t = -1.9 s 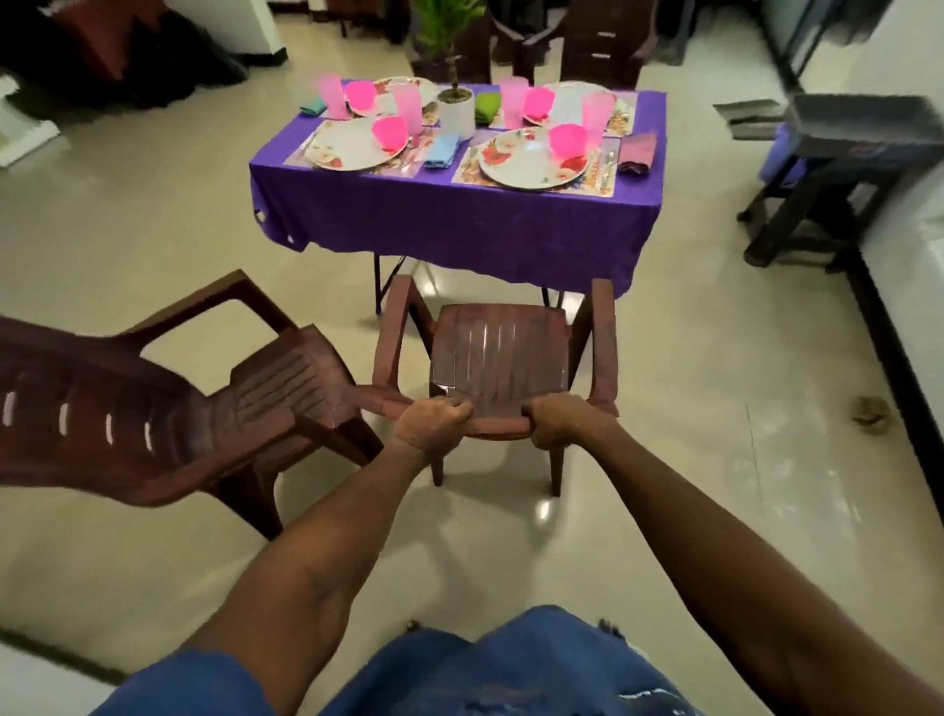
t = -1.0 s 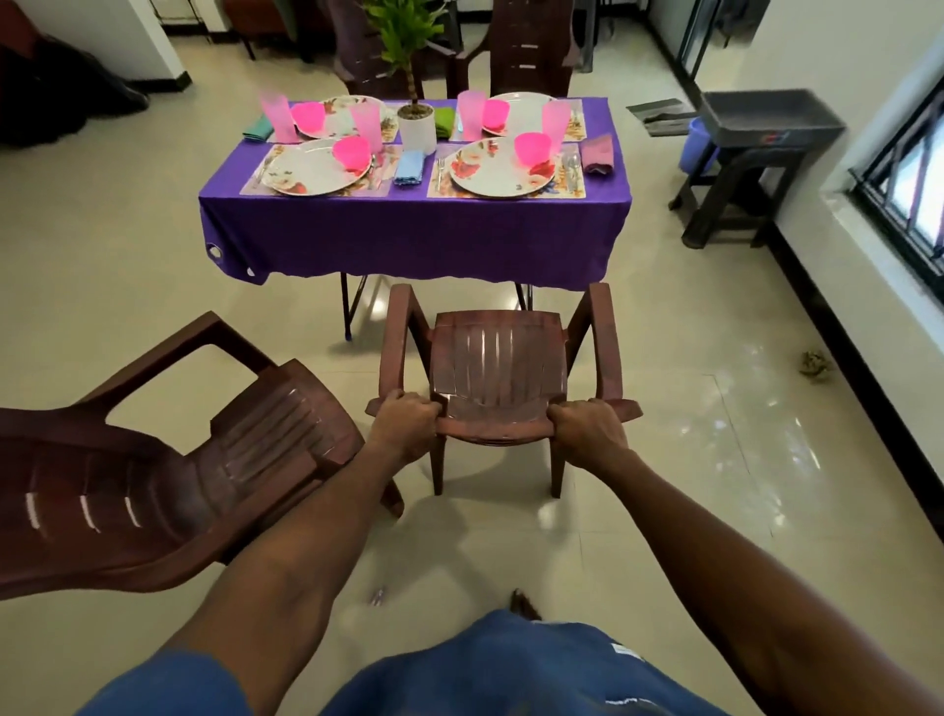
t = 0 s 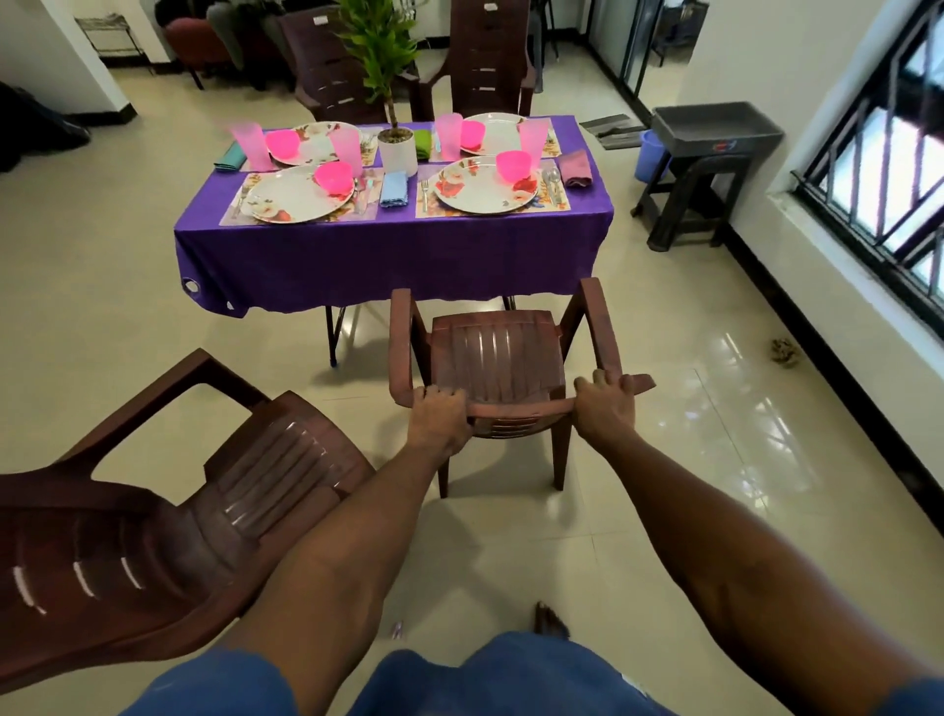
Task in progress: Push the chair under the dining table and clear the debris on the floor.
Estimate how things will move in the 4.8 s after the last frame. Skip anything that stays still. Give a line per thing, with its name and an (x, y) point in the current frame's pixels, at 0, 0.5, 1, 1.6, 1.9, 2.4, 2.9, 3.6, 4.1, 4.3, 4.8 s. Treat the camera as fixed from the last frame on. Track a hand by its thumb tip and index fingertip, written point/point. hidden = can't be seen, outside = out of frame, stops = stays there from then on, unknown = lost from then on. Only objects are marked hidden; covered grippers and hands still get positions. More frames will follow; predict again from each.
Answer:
brown plastic armchair: (499, 381) (470, 381) stops
brown plastic armchair: (199, 524) (199, 524) (199, 524) (195, 528) (210, 525) (216, 527) (269, 468) (281, 438) (280, 420) (283, 410) (292, 382)
left hand: (468, 419)/(461, 404) (372, 451)/(379, 411) (110, 584)/(96, 569) outside outside outside (41, 594)/(44, 576) (54, 542)/(59, 537) (38, 493)/(49, 488) (50, 475)/(60, 469) (80, 424)/(94, 416)
right hand: (575, 413)/(580, 390) (436, 470)/(428, 423) (235, 543)/(222, 513) outside outside outside (149, 571)/(135, 559) (179, 526)/(187, 518) (188, 482)/(196, 477) (189, 462)/(200, 458) (218, 416)/(228, 408)

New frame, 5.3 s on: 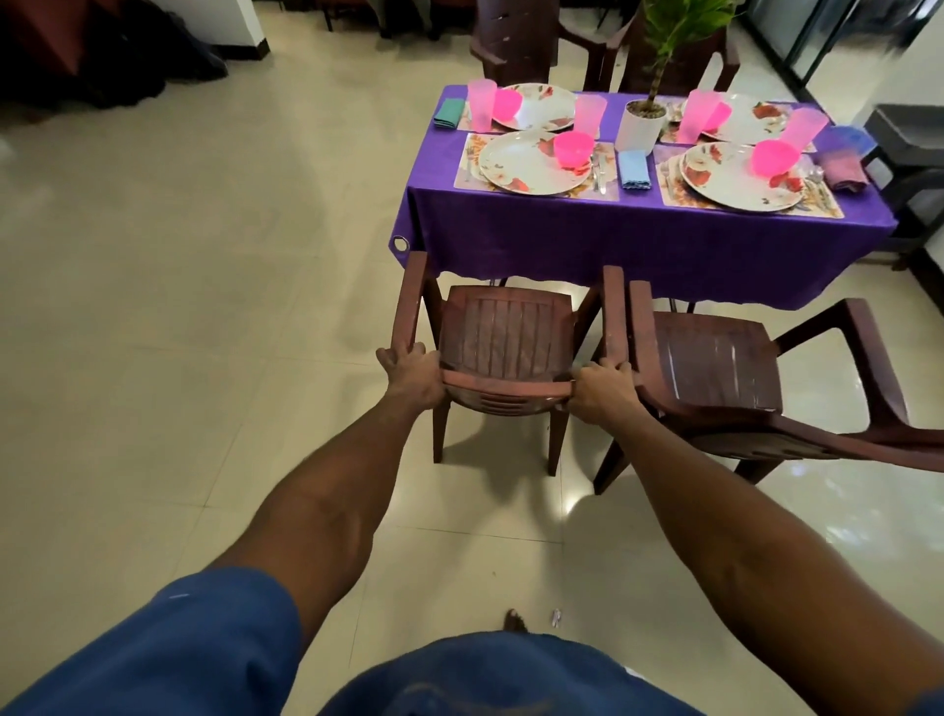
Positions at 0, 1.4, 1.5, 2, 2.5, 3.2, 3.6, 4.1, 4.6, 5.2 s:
brown plastic armchair: (506, 354) (505, 317) stops
left hand: (435, 386)/(436, 368) (234, 309)/(238, 307) (238, 278)/(242, 278) (278, 173)/(280, 178) (310, 99)/(313, 107) (401, 32)/(403, 38) outside outside outside outside
right hand: (557, 399)/(566, 379) (283, 292)/(286, 294) (284, 253)/(287, 256) (315, 174)/(314, 178) (345, 106)/(344, 112) (430, 28)/(430, 33) outside outside outside (504, 14)/(497, 34)

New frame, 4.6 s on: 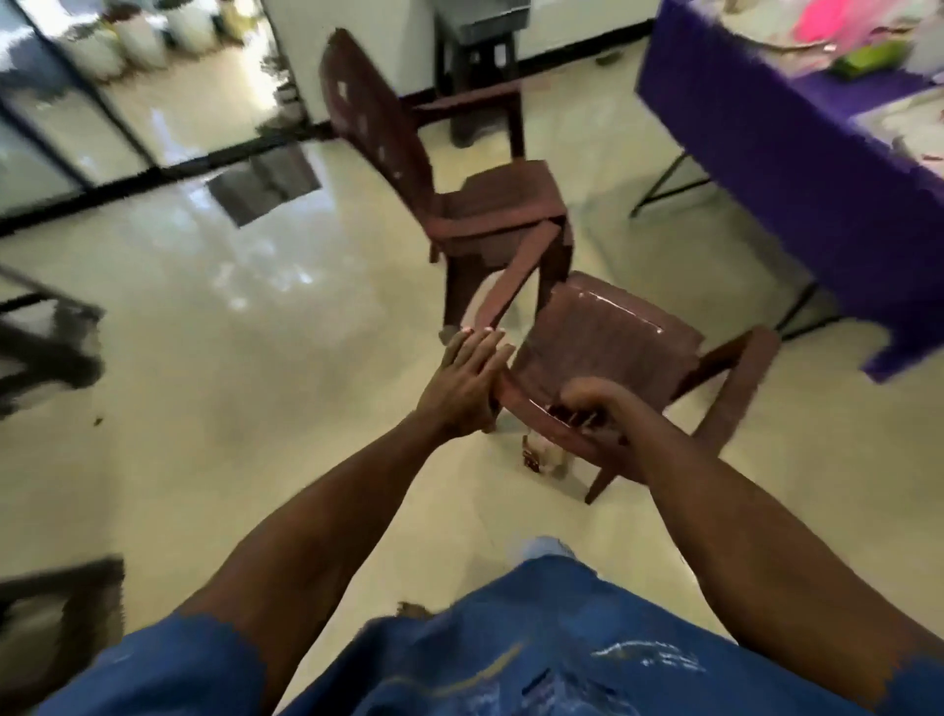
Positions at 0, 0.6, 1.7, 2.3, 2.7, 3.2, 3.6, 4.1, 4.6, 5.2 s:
brown plastic armchair: (590, 376) (586, 377) (601, 336) (656, 308) (675, 294) (700, 287) stops
left hand: (494, 397)/(505, 351) (486, 379)/(490, 372) (489, 257)/(492, 256) (565, 214)/(581, 202) (587, 188)/(603, 184) (625, 189)/(639, 177) (601, 203)/(639, 153) (490, 212)/(493, 220) (360, 208)/(365, 215) (259, 82)/(269, 43)
right hand: (555, 407)/(557, 421) (575, 422)/(587, 440) (554, 315)/(550, 343) (641, 259)/(628, 298) (660, 224)/(670, 261) (696, 231)/(702, 253) (670, 225)/(707, 237) (504, 252)/(505, 258) (370, 238)/(374, 243) (269, 116)/(292, 94)

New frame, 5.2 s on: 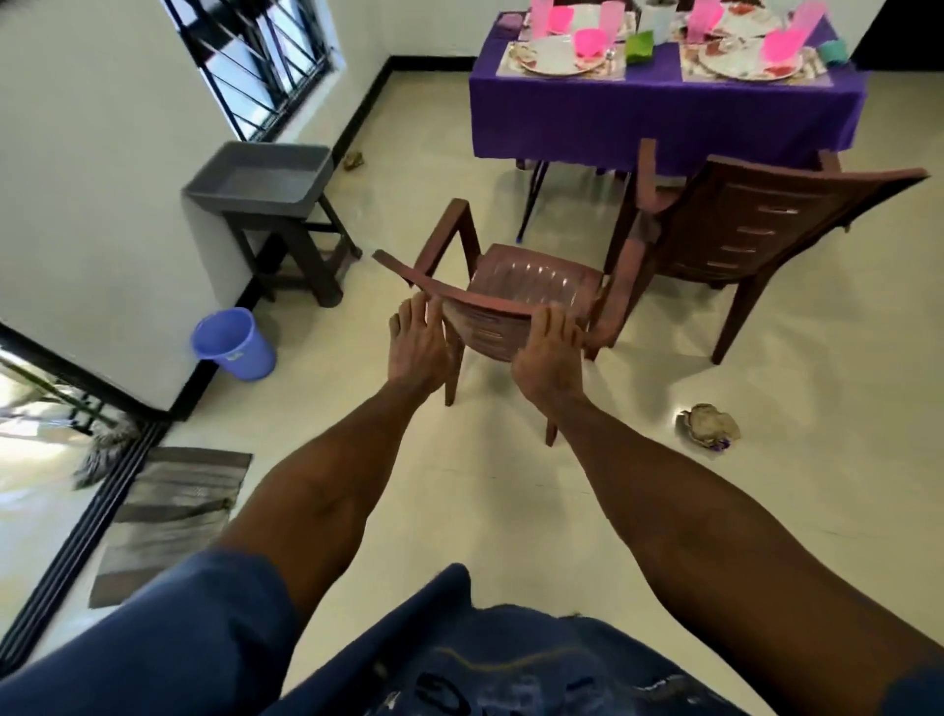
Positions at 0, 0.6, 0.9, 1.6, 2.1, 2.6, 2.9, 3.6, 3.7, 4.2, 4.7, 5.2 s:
brown plastic armchair: (516, 307) (514, 307) (509, 311) (495, 318) (515, 266) (534, 218) (541, 208) stops
left hand: (453, 342)/(437, 294) (421, 313)/(429, 273) (426, 318)/(431, 296) (435, 324)/(439, 318) (447, 241)/(454, 243) (484, 180)/(488, 178) (498, 166)/(501, 166) (509, 179)/(500, 137) (506, 185)/(501, 141) (565, 273)/(566, 260) (707, 358)/(704, 356) (775, 356)/(770, 357)
right hand: (528, 358)/(543, 314) (502, 352)/(513, 299) (504, 362)/(520, 312) (546, 320)/(550, 313) (560, 246)/(555, 242) (582, 177)/(580, 175) (594, 164)/(589, 161) (586, 185)/(597, 144) (587, 185)/(597, 147) (641, 271)/(640, 263) (790, 384)/(782, 379) (867, 363)/(855, 365)

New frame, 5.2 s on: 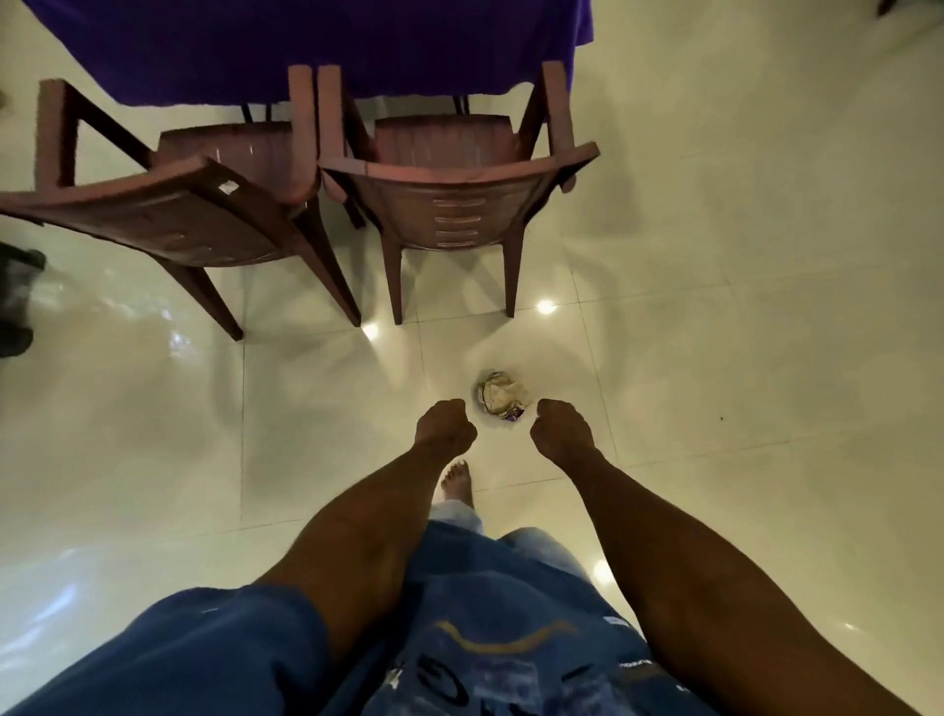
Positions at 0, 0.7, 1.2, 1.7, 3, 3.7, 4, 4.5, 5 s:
crumpled brown paper with purple wrapper: (501, 396) (501, 396) (501, 396) (496, 396) (265, 458) outside outside outside outside
left hand: (460, 428)/(459, 424) (500, 426)/(493, 424) (492, 439)/(486, 437) (470, 430)/(466, 429) (192, 583)/(198, 574) outside outside outside outside
right hand: (548, 424)/(543, 421) (584, 393)/(578, 386) (538, 417)/(529, 410) (513, 420)/(500, 389) (260, 449)/(256, 453) outside outside outside outside

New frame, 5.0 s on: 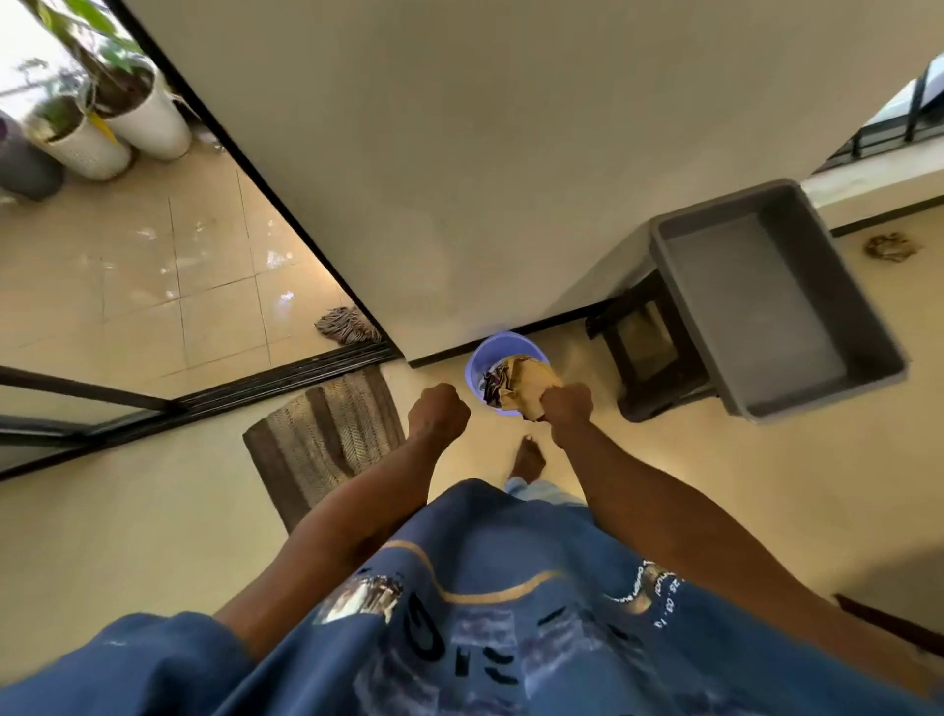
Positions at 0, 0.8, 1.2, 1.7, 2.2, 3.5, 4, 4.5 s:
left hand: (457, 406)/(455, 411) (478, 341)/(479, 342) (576, 371)/(574, 369) (882, 485)/(862, 484) outside outside outside (923, 245)/(909, 244)
right hand: (557, 397)/(551, 401) (533, 358)/(546, 345) (628, 412)/(637, 395) outside outside outside outside (942, 254)/(924, 249)

